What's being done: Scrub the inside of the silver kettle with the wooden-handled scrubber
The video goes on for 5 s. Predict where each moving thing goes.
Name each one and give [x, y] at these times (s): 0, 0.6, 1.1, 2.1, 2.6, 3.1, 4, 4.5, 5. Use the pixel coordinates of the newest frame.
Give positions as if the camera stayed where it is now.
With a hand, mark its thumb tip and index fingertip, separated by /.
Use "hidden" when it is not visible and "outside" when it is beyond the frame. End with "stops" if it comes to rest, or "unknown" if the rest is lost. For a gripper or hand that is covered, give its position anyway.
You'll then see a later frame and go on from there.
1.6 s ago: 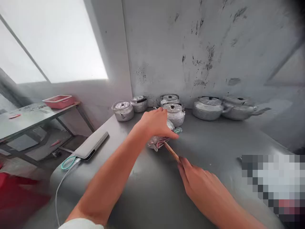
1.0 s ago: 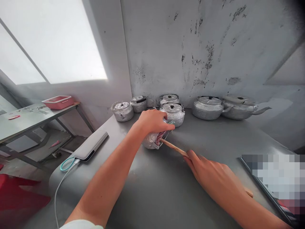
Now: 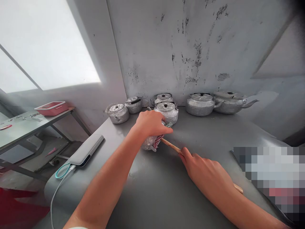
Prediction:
wooden-handled hammer-like scrubber: [181, 152] [181, 150] [180, 153] [183, 154] [183, 153] [184, 154] [185, 153] [181, 157] [171, 166]
right hand: [183, 158]/[189, 161] [184, 156]/[191, 160] [183, 160]/[190, 161] [201, 169]/[173, 147] [200, 167]/[172, 147] [199, 167]/[172, 146] [200, 168]/[173, 147] [186, 162]/[180, 161] [160, 164]/[166, 170]

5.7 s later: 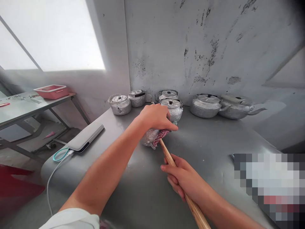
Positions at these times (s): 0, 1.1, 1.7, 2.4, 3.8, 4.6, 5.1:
wooden-handled hammer-like scrubber: [172, 163] [174, 169] [178, 162] [178, 163] [183, 161] stops
right hand: [162, 165]/[166, 166] [166, 170]/[168, 169] [171, 168]/[171, 165] [173, 170]/[173, 168] [179, 165]/[175, 162] [180, 164]/[174, 161] [179, 165]/[173, 159]

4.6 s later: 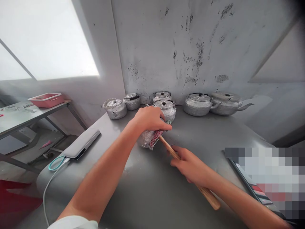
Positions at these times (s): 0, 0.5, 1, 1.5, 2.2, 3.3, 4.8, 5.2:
wooden-handled hammer-like scrubber: [177, 158] [177, 159] [176, 159] [176, 157] [182, 144] [173, 155] [173, 155] [175, 153]
left hand: [169, 128]/[164, 122] [168, 127]/[164, 122] [168, 127]/[165, 121] [168, 128]/[165, 122] [173, 127]/[166, 119] [169, 135]/[161, 121] stops
right hand: [174, 163]/[168, 160] [173, 163]/[167, 159] [173, 164]/[165, 157] [172, 163]/[164, 155] [181, 147]/[175, 146] [174, 159]/[171, 163] [173, 157]/[176, 168] [174, 155]/[182, 169]

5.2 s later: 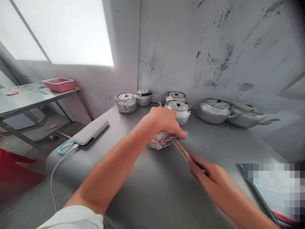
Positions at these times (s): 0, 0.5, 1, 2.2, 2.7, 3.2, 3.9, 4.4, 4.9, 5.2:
wooden-handled hammer-like scrubber: [189, 160] [189, 159] [184, 162] [188, 164] [193, 162] [193, 161] [186, 165] [184, 165] [184, 163] [185, 161]
left hand: [188, 140]/[174, 122] [178, 135]/[168, 124] [184, 135]/[174, 128] [184, 134]/[173, 130] [184, 135]/[175, 130] [184, 143]/[179, 129] [186, 145]/[179, 125] [183, 142]/[179, 127] [182, 136]/[178, 126] [183, 134]/[176, 124]
right hand: [189, 161]/[195, 177] [189, 161]/[195, 177] [184, 162]/[191, 178] [185, 158]/[194, 177] [190, 157]/[199, 176] [190, 163]/[192, 172] [184, 162]/[186, 177] [180, 160]/[185, 176] [180, 157]/[186, 174] [180, 157]/[186, 173]

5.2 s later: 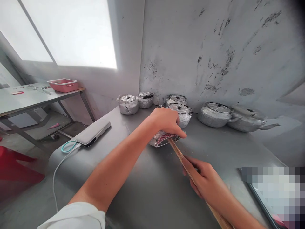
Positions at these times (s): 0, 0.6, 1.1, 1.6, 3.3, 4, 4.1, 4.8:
silver kettle with patterned wrapped handle: [163, 134] [163, 135] [163, 135] [164, 135] [160, 126] [174, 135] stops
wooden-handled hammer-like scrubber: [185, 163] [185, 165] [185, 165] [186, 165] [201, 163] [236, 150] [237, 150] [228, 150]
left hand: [183, 137]/[177, 127] [185, 138]/[177, 128] [185, 138]/[177, 129] [186, 138]/[177, 129] [173, 129]/[166, 107] [174, 154]/[191, 133] [174, 154]/[191, 133] [194, 148]/[178, 119]
right hand: [180, 159]/[187, 175] [181, 159]/[187, 176] [181, 159]/[188, 175] [181, 159]/[187, 175] [209, 174]/[208, 176] [232, 161]/[237, 166] [232, 160]/[237, 166] [223, 157]/[222, 158]

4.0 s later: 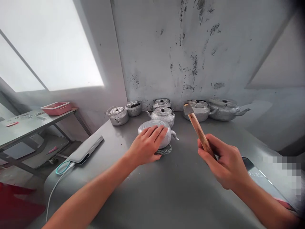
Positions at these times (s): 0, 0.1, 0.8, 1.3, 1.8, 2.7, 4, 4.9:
silver kettle with patterned wrapped handle: [156, 136] [156, 136] [153, 136] [153, 137] [153, 137] hidden [146, 142] [148, 142]
wooden-handled hammer-like scrubber: [203, 139] [203, 139] [199, 140] [199, 142] [195, 145] [193, 144] [192, 147] [191, 147]
left hand: [159, 153]/[168, 131] [159, 154]/[169, 132] [167, 144]/[157, 121] [169, 149]/[161, 121] [162, 153]/[163, 124] unknown
right hand: [201, 149]/[204, 152] [201, 149]/[204, 153] [197, 147]/[196, 148] [196, 148]/[192, 146] [192, 150]/[189, 148] [189, 149]/[187, 149] [188, 150]/[185, 151] [187, 150]/[185, 151]

